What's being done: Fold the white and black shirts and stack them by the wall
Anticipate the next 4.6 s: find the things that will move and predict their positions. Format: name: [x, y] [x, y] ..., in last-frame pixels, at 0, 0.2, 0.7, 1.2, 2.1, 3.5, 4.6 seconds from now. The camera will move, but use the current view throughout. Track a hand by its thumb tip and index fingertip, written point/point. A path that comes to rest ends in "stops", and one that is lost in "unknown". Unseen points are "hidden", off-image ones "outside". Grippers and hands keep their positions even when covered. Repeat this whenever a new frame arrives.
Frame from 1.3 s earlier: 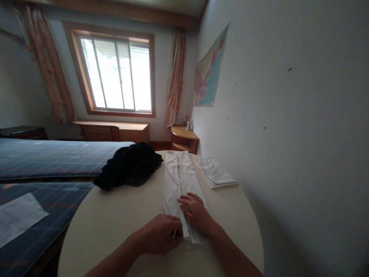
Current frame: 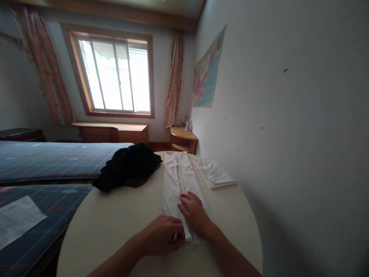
left hand: [178, 242]/[182, 245] [181, 241]/[185, 244] [169, 212]/[173, 210] [164, 201]/[170, 196] [164, 200]/[169, 194] [179, 266]/[185, 248] [162, 209]/[176, 202]
right hand: [180, 205]/[178, 197] [182, 204]/[180, 197] [182, 211]/[178, 202] [167, 250]/[162, 244] [174, 254]/[160, 246] [201, 253]/[190, 243] [205, 213]/[197, 208]

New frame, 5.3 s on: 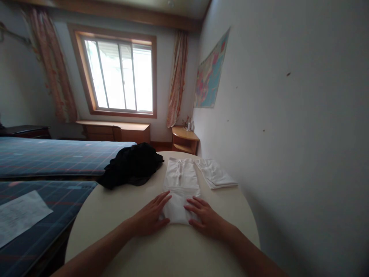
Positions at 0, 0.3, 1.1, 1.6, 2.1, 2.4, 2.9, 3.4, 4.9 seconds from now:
white shirt: [182, 192] [181, 194] [184, 220] [184, 216] stops
left hand: [166, 221]/[171, 199] [156, 222]/[159, 214] [165, 215]/[166, 215] [177, 204]/[178, 193] [178, 213]/[182, 199] [181, 211]/[181, 195] [183, 209]/[180, 191] [182, 208]/[181, 192] [161, 222]/[164, 222]
right hand: [191, 225]/[185, 208] [198, 224]/[197, 221] [194, 233]/[195, 234] [181, 190]/[184, 194] [181, 197]/[177, 191] [178, 193]/[175, 187] [167, 179]/[167, 173] [172, 178]/[174, 173] [207, 225]/[209, 226]

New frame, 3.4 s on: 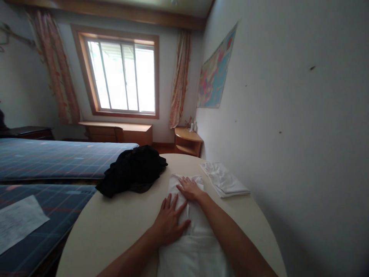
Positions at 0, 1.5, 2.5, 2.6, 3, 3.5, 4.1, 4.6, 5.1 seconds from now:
white shirt: [191, 227] [193, 234] [188, 208] [188, 208] [187, 220] [190, 242] stops
left hand: [190, 222]/[187, 201] [166, 242]/[170, 241] [173, 181]/[171, 169] [172, 186]/[170, 175] [177, 240]/[178, 213] [172, 202]/[171, 191] [166, 211]/[174, 210] [175, 199]/[178, 196] [172, 194]/[176, 188]
right hand: [177, 185]/[179, 178] [220, 246]/[223, 246] [199, 179]/[197, 170] [195, 190]/[193, 180] [198, 274]/[185, 233] [195, 205]/[194, 199] [200, 209]/[196, 208] [197, 202]/[193, 198] [202, 196]/[200, 187]

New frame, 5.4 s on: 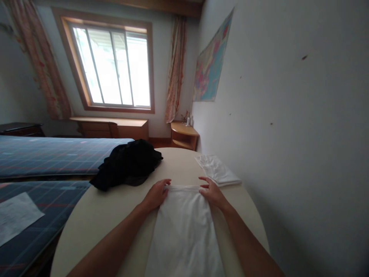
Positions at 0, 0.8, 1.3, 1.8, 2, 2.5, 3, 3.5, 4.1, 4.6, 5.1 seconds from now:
white shirt: [184, 231] [184, 230] [184, 230] [186, 228] [185, 226] [184, 213] [184, 208] [184, 213] [183, 215] [179, 205] [166, 197]
left hand: [166, 189]/[171, 181] [166, 188]/[167, 179] [164, 188]/[164, 177] [168, 188]/[171, 184] [167, 184]/[167, 183] [168, 181]/[163, 179] [162, 195]/[165, 190] [159, 227]/[159, 218] [170, 204]/[171, 195] [180, 224]/[194, 213] [185, 224]/[190, 207]
right hand: [200, 190]/[199, 178] [189, 190]/[190, 183] [198, 188]/[198, 182] [201, 184]/[198, 179] [201, 183]/[200, 179] [199, 182]/[202, 179] [207, 194]/[211, 191] [214, 219]/[211, 215] [206, 197]/[199, 188] [200, 197]/[193, 183] [190, 197]/[189, 187]

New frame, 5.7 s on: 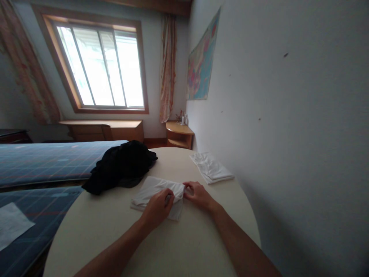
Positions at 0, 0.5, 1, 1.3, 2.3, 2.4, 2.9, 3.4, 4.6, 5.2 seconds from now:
white shirt: [160, 197] [160, 198] [162, 198] [161, 198] [167, 200] [166, 200] [175, 220] [174, 219] [182, 212] [198, 170]
left hand: [172, 197]/[173, 199] [167, 187]/[167, 189] [168, 187]/[168, 189] [175, 203]/[177, 204] [160, 191]/[161, 191] [161, 191]/[163, 184] [169, 210]/[173, 190] [163, 195]/[163, 189] [164, 189]/[165, 184] [167, 195]/[167, 185]
right hand: [183, 194]/[182, 185] [184, 188]/[182, 186] [184, 189]/[181, 186] [186, 190]/[180, 186] [173, 200]/[171, 183] [168, 210]/[167, 189] [172, 195]/[174, 193] [172, 200]/[173, 190] [185, 191]/[184, 187] [196, 159]/[196, 154]

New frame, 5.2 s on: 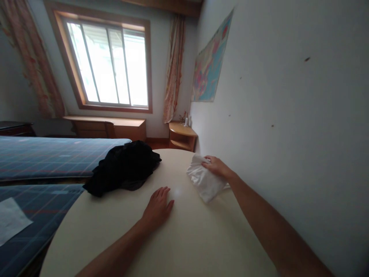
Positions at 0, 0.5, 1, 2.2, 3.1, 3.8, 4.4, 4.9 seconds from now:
white shirt: [208, 178] [219, 169] [221, 172] stops
black shirt: [136, 158] [136, 158] [136, 158] [141, 164] [147, 168] [162, 186] [170, 189] [174, 189]
left hand: [171, 201]/[171, 190] [172, 200]/[171, 190] [171, 200]/[170, 190] [154, 188]/[161, 176] [140, 179]/[146, 175] [165, 196]/[163, 182] [166, 183]/[168, 181] [155, 181]/[153, 172]
right hand: [203, 164]/[202, 159] [215, 158]/[220, 154] [207, 169]/[212, 165] [184, 196]/[186, 186] [184, 199]/[186, 182] [181, 194]/[182, 192] [188, 188]/[190, 173] [206, 173]/[201, 173]

